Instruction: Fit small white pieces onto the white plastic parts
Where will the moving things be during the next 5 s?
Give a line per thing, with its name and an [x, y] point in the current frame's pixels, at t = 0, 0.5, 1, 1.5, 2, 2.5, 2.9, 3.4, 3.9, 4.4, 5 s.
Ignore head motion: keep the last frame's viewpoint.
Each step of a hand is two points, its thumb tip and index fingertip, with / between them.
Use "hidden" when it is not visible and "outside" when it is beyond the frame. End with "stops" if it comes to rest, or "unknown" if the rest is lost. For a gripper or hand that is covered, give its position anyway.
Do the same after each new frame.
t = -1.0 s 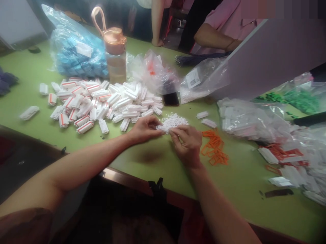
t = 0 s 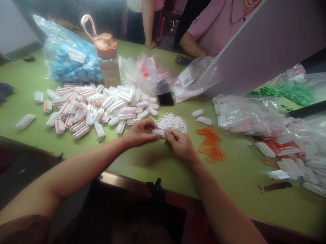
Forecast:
white plastic part: [159, 133] [159, 134] [160, 134] [159, 135] [162, 134] [162, 133] [165, 131] [138, 91] hidden hidden hidden
white plastic part: [205, 121] [205, 121] [205, 121] [205, 121] [205, 121] [205, 121] [205, 121] [205, 121] [205, 121] [203, 118] [161, 131]
left hand: [161, 138]/[158, 131] [161, 139]/[158, 132] [160, 140]/[159, 132] [162, 142]/[159, 133] [164, 133]/[161, 129] [163, 132]/[160, 129] [163, 130]/[163, 126] [162, 138]/[163, 135] [161, 139]/[163, 135] [163, 139]/[163, 135] [160, 131]/[161, 128]
right hand: [164, 132]/[162, 135] [164, 132]/[164, 140] [166, 132]/[163, 137] [164, 132]/[165, 140] [163, 132]/[164, 136] [164, 131]/[164, 137] [169, 129]/[167, 132] [133, 83]/[140, 90] [151, 91]/[152, 92] [204, 119]/[202, 119] [164, 134]/[165, 124]

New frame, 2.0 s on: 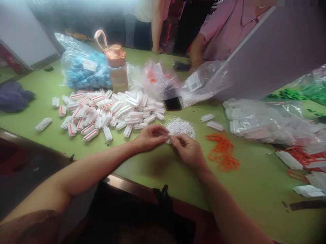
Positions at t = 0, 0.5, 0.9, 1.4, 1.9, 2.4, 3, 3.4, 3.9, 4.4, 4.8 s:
white plastic part: [169, 139] [169, 138] [172, 136] [145, 96] hidden hidden hidden hidden hidden hidden hidden
white plastic part: [215, 126] [215, 126] [215, 126] [215, 126] [215, 126] [212, 123] [168, 136] [171, 135] [169, 138] [169, 135] [173, 138]
left hand: [171, 138]/[168, 134] [170, 138]/[167, 134] [170, 135]/[170, 130] [169, 143]/[170, 140] [168, 144]/[170, 141] [170, 144]/[170, 140] [167, 136]/[167, 133] [168, 144]/[169, 131] [167, 144]/[169, 134] [169, 142]/[167, 134] [172, 145]/[172, 135]
right hand: [170, 137]/[171, 142] [171, 136]/[170, 142] [176, 134]/[174, 137] [140, 90]/[147, 95] [157, 96]/[158, 97] [214, 124]/[212, 125] [171, 139]/[172, 129] [174, 139]/[174, 132] [173, 141]/[171, 135] [172, 141]/[165, 141] [175, 141]/[174, 131]

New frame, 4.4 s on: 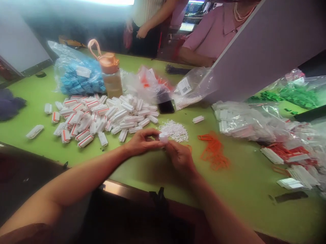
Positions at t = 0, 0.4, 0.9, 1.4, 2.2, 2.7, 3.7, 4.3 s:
white plastic part: [164, 138] [167, 141] [166, 139] [169, 142] [160, 145] [162, 151] [161, 149] [161, 148]
left hand: [163, 145]/[162, 137] [166, 148]/[166, 138] [162, 147]/[164, 131] [165, 147]/[168, 138] [163, 148]/[165, 140] [166, 157]/[167, 148] [164, 152]/[162, 151] [163, 152]/[163, 151]
right hand: [166, 144]/[159, 144] [169, 144]/[167, 134] [171, 143]/[171, 136] [171, 147]/[175, 138] [172, 142]/[168, 139] [190, 141]/[189, 144] [168, 147]/[169, 149] [172, 146]/[169, 146]

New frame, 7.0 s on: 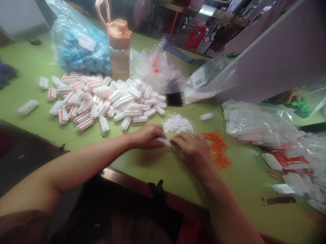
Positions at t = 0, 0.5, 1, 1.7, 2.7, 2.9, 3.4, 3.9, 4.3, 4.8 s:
right hand: [173, 140]/[170, 143] [176, 136]/[171, 137] [174, 134]/[173, 138] [170, 142]/[171, 147] [192, 143]/[189, 142] [186, 143]/[185, 145] [174, 142]/[174, 144] [170, 142]/[168, 144] [172, 149]/[167, 143] [176, 138]/[177, 141]

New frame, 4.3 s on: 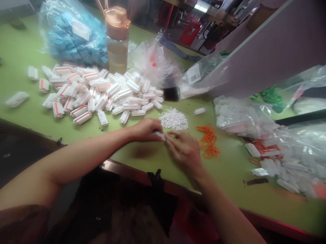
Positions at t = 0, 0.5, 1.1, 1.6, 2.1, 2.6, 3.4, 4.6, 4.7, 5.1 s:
right hand: [170, 140]/[165, 135] [174, 130]/[174, 133] [167, 132]/[167, 135] [167, 135]/[165, 136] [166, 138]/[164, 137] [177, 130]/[176, 130] [176, 137]/[176, 139] [175, 137]/[171, 133] [180, 133]/[177, 132] [175, 128]/[176, 131]

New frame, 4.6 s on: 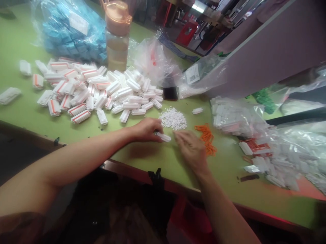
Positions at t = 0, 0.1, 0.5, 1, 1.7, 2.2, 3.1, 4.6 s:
left hand: [163, 141]/[162, 136] [163, 141]/[163, 136] [163, 141]/[163, 136] [163, 141]/[164, 128] [163, 141]/[165, 129] [163, 142]/[165, 129] [163, 143]/[165, 130] [163, 142]/[160, 136]
right hand: [175, 136]/[171, 132] [180, 132]/[176, 131] [175, 127]/[175, 130] [166, 133]/[164, 134] [165, 135]/[164, 137] [168, 134]/[165, 136] [170, 132]/[168, 134] [170, 133]/[170, 136]

